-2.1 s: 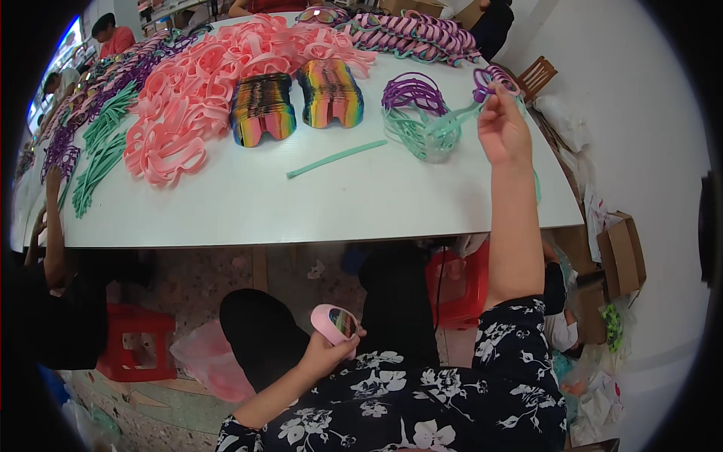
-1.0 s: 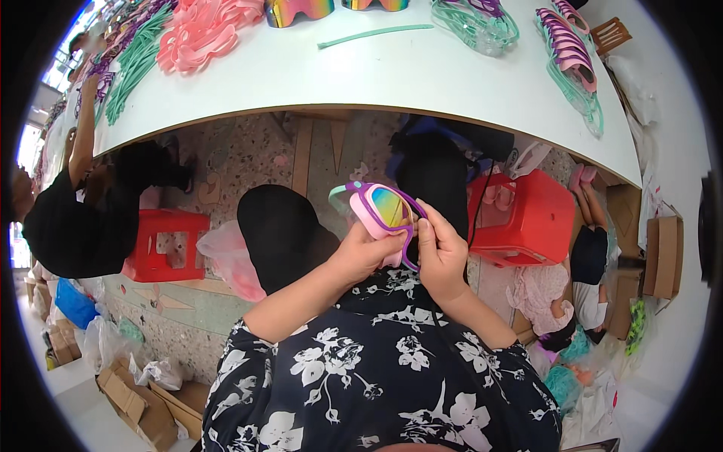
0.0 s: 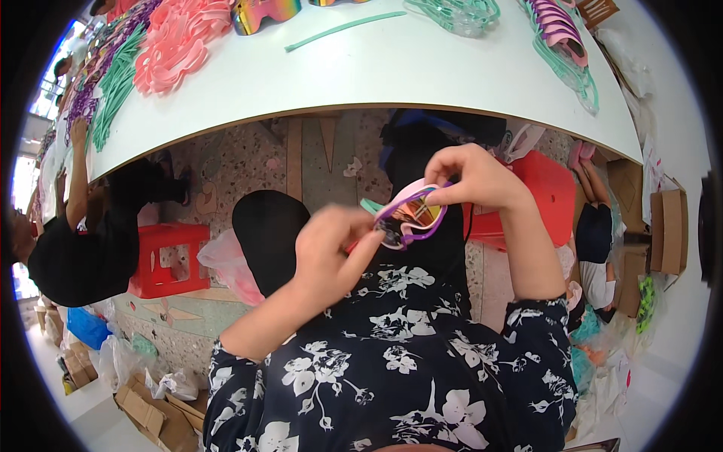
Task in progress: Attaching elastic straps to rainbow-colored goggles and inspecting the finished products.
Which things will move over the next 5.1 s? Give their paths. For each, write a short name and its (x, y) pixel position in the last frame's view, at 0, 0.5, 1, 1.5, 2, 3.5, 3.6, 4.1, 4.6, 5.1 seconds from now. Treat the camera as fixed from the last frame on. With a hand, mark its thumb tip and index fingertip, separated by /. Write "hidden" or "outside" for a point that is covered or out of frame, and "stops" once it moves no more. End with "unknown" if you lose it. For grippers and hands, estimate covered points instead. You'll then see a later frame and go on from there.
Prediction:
pink goggle seal with rainbow lens: (411, 212) (415, 224) (423, 231) (423, 231) (420, 231) (421, 232) (420, 234) (423, 233) (407, 201) (428, 230)
purple goggle frame with mint strap: (409, 215) (417, 221) (423, 227) (424, 228) (422, 227) (422, 229) (420, 231) (424, 231) (407, 202) (428, 226)
left hand: (384, 236)/(376, 216) (420, 217)/(414, 189) (421, 224)/(423, 199) (414, 225)/(411, 203) (407, 220)/(406, 211) (408, 244)/(395, 242) (409, 245)/(394, 244) (416, 235)/(407, 224) (370, 198)/(367, 192) (412, 216)/(418, 200)
right hand: (430, 201)/(430, 186) (435, 201)/(440, 187) (439, 230)/(440, 214) (435, 226)/(431, 206) (431, 229)/(428, 207) (427, 238)/(442, 224) (425, 238)/(441, 225) (441, 226)/(425, 201) (416, 230)/(440, 187) (439, 230)/(443, 213)

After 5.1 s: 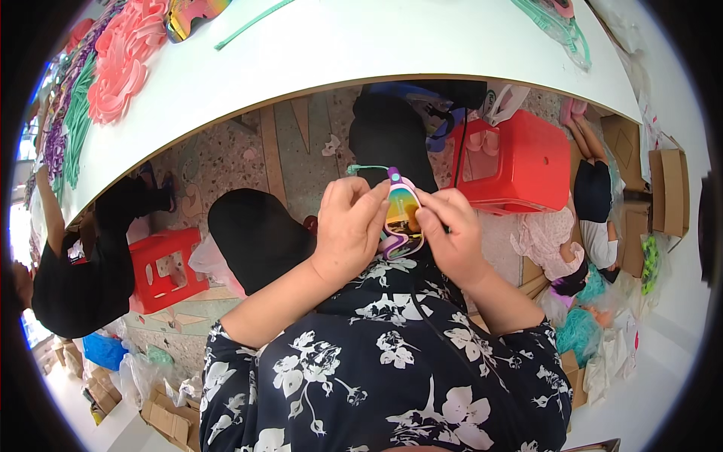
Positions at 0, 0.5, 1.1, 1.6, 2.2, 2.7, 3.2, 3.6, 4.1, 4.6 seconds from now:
pink goggle seal with rainbow lens: (400, 218) (412, 218) (416, 221) (415, 218) (396, 214) (403, 219) (406, 213) (403, 213) stops
purple goggle frame with mint strap: (400, 214) (412, 212) (418, 215) (416, 212) (396, 209) (403, 216) (406, 210) (403, 210) stops
left hand: (380, 205)/(385, 186) (405, 196)/(398, 197) (414, 205)/(408, 203) (410, 197)/(400, 200) (365, 201)/(370, 196) (377, 208)/(384, 201) (384, 216)/(383, 203) (394, 222)/(398, 209) (397, 220)/(394, 215) (392, 203)/(393, 207)
right hand: (413, 218)/(417, 196) (423, 201)/(420, 194) (427, 221)/(411, 211) (416, 211)/(426, 198) (389, 216)/(408, 187) (401, 217)/(412, 185) (402, 208)/(414, 182) (397, 203)/(409, 182) (396, 202)/(403, 185) (398, 217)/(401, 177)

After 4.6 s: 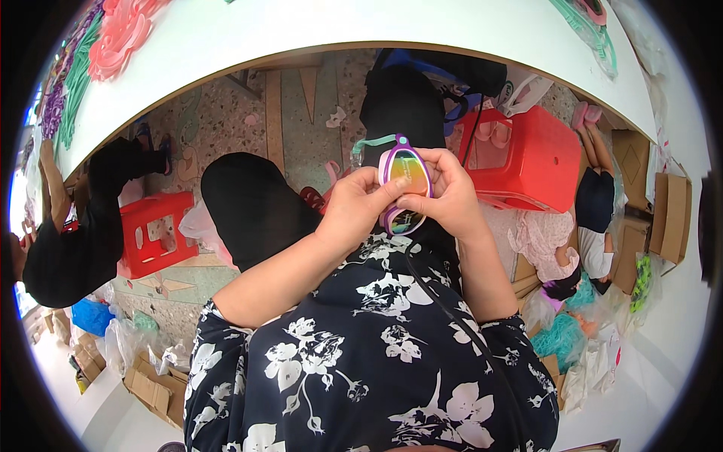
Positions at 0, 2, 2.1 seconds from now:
left hand: (398, 180)/(398, 184) (378, 179)/(384, 176) (379, 179)/(384, 176)
right hand: (403, 196)/(410, 154) (398, 173)/(407, 158) (397, 173)/(407, 158)

